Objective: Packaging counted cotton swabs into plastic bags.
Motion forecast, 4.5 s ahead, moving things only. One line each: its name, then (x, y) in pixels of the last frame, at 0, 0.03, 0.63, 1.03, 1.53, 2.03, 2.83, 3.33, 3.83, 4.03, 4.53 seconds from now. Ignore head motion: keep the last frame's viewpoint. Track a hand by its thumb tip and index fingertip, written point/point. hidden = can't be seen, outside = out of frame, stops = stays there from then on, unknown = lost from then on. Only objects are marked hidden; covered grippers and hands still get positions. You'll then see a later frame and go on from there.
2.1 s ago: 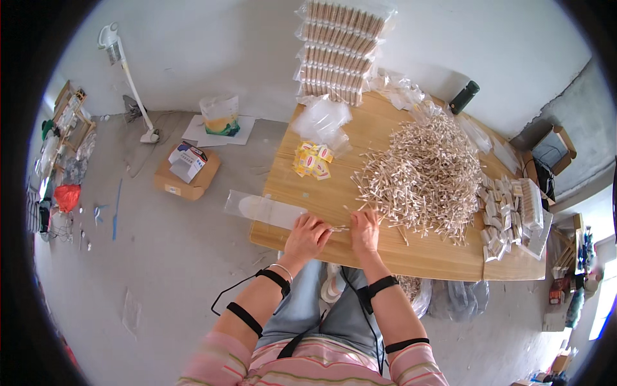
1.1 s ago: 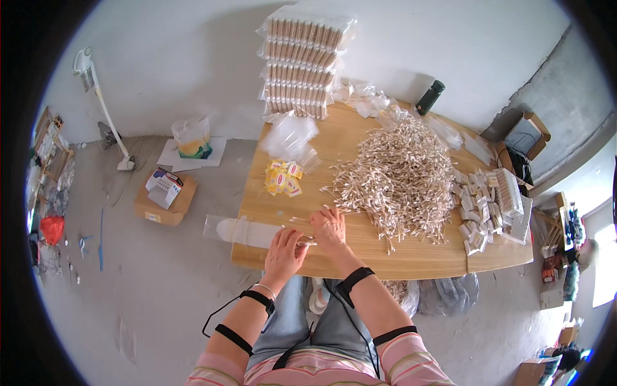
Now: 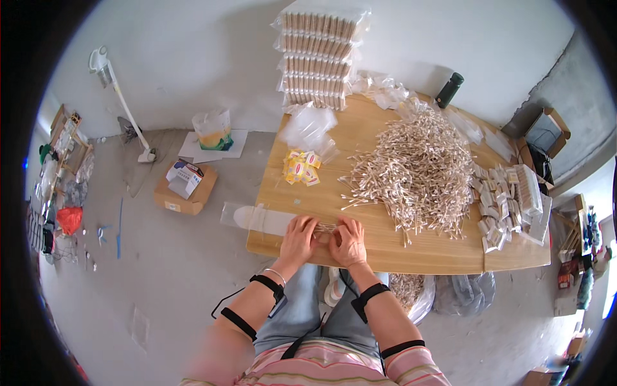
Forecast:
small bunch of cotton swabs: (324, 229) (325, 228) (321, 227) (320, 226) (322, 227) (325, 234) (323, 220) (314, 221) stops
left hand: (316, 235)/(317, 219) (316, 235)/(317, 219) (309, 238)/(310, 214) (300, 238)/(308, 232) (327, 240)/(328, 224) (332, 249)/(326, 219) (335, 232)/(326, 201) (304, 217)/(299, 199) stops
right hand: (333, 238)/(337, 232) (334, 237)/(337, 232) (346, 226)/(349, 222) (345, 225)/(348, 222) (345, 226)/(348, 222) (345, 226)/(348, 221) (345, 228)/(348, 216) (319, 237)/(327, 214) (310, 242)/(319, 213) (307, 251)/(316, 222) (313, 239)/(325, 208)

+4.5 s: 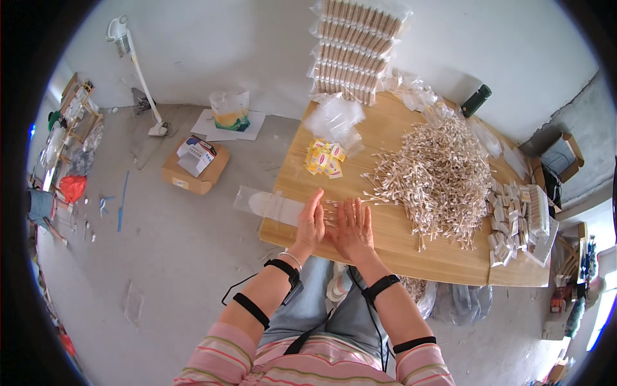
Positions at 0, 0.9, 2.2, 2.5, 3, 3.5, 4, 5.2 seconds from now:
wooden cotton swab: hidden hidden (366, 196) (336, 199) (335, 197) (334, 197) hidden hidden
left hand: (320, 205)/(321, 191) (320, 205)/(322, 192) (328, 230)/(324, 204) (329, 229)/(324, 206) (328, 228)/(323, 209) (327, 228)/(322, 208) (332, 230)/(325, 203) (313, 219)/(313, 198)
right hand: (327, 233)/(342, 203) (349, 213)/(357, 199) (365, 205)/(369, 196) (343, 206)/(344, 200) (348, 204)/(349, 199) (352, 200)/(354, 198) (345, 211)/(342, 207) (327, 231)/(331, 208)

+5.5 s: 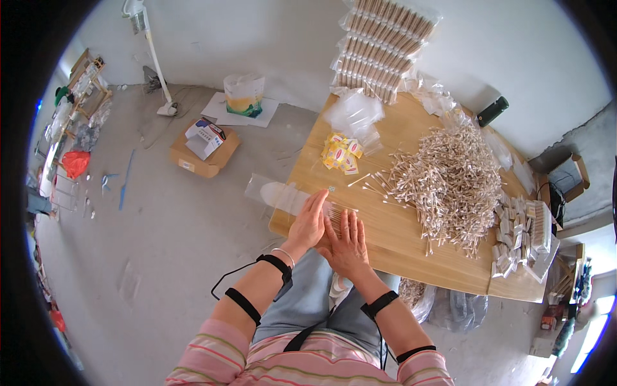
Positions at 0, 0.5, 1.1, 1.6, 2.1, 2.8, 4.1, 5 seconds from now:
left hand: (322, 211)/(326, 191) (330, 213)/(333, 196) (329, 214)/(332, 203) (331, 215)/(336, 195) (331, 214)/(334, 200) (328, 213)/(330, 204) (334, 213)/(328, 210) (325, 204)/(327, 200)
right hand: (321, 246)/(330, 216) (341, 236)/(354, 208) (352, 234)/(362, 209) (361, 214)/(372, 194) (354, 221)/(358, 204) (359, 227)/(361, 220) (354, 218)/(355, 216) (349, 246)/(352, 241)

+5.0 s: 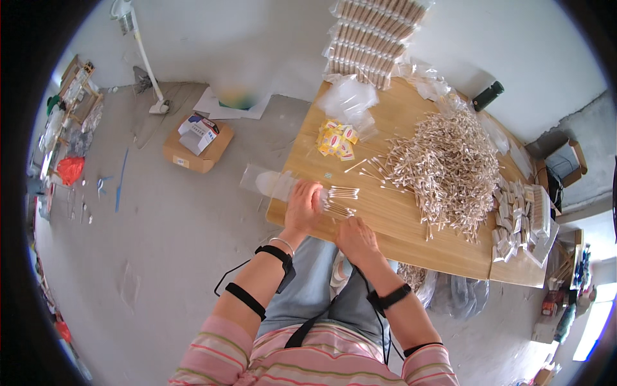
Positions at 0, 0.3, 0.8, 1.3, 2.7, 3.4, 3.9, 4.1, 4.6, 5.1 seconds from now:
wooden cotton swab: hidden hidden hidden hidden hidden (346, 202) (415, 251) (437, 260) (455, 265) (347, 213)
left hand: (318, 192)/(320, 187) (318, 195)/(318, 185) (318, 195)/(318, 186) (317, 195)/(319, 186) (324, 197)/(325, 192) (336, 199)/(332, 192) (416, 247)/(414, 249) (424, 260)/(416, 267) (425, 286)/(427, 279) (300, 200)/(299, 181)
right hand: (345, 233)/(348, 228) (412, 290)/(414, 287) (364, 249)/(368, 230) (415, 288)/(419, 285) (346, 199)/(347, 197) (357, 209)/(357, 206) (412, 259)/(410, 255) (433, 271)/(428, 268) (453, 271)/(451, 270) (360, 218)/(361, 214)

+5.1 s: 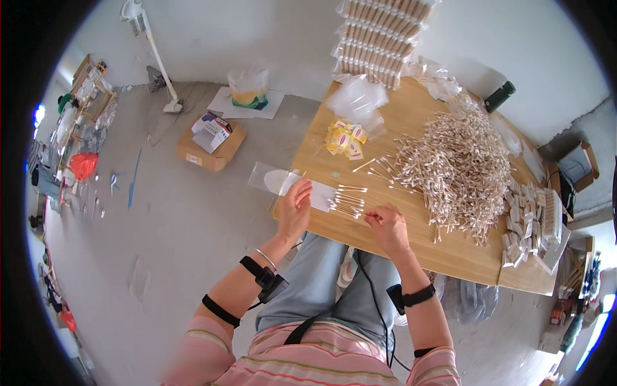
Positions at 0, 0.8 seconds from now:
left hand: (309, 199)/(309, 180) (329, 201)/(327, 183)
right hand: (368, 219)/(369, 214) (363, 212)/(362, 203)

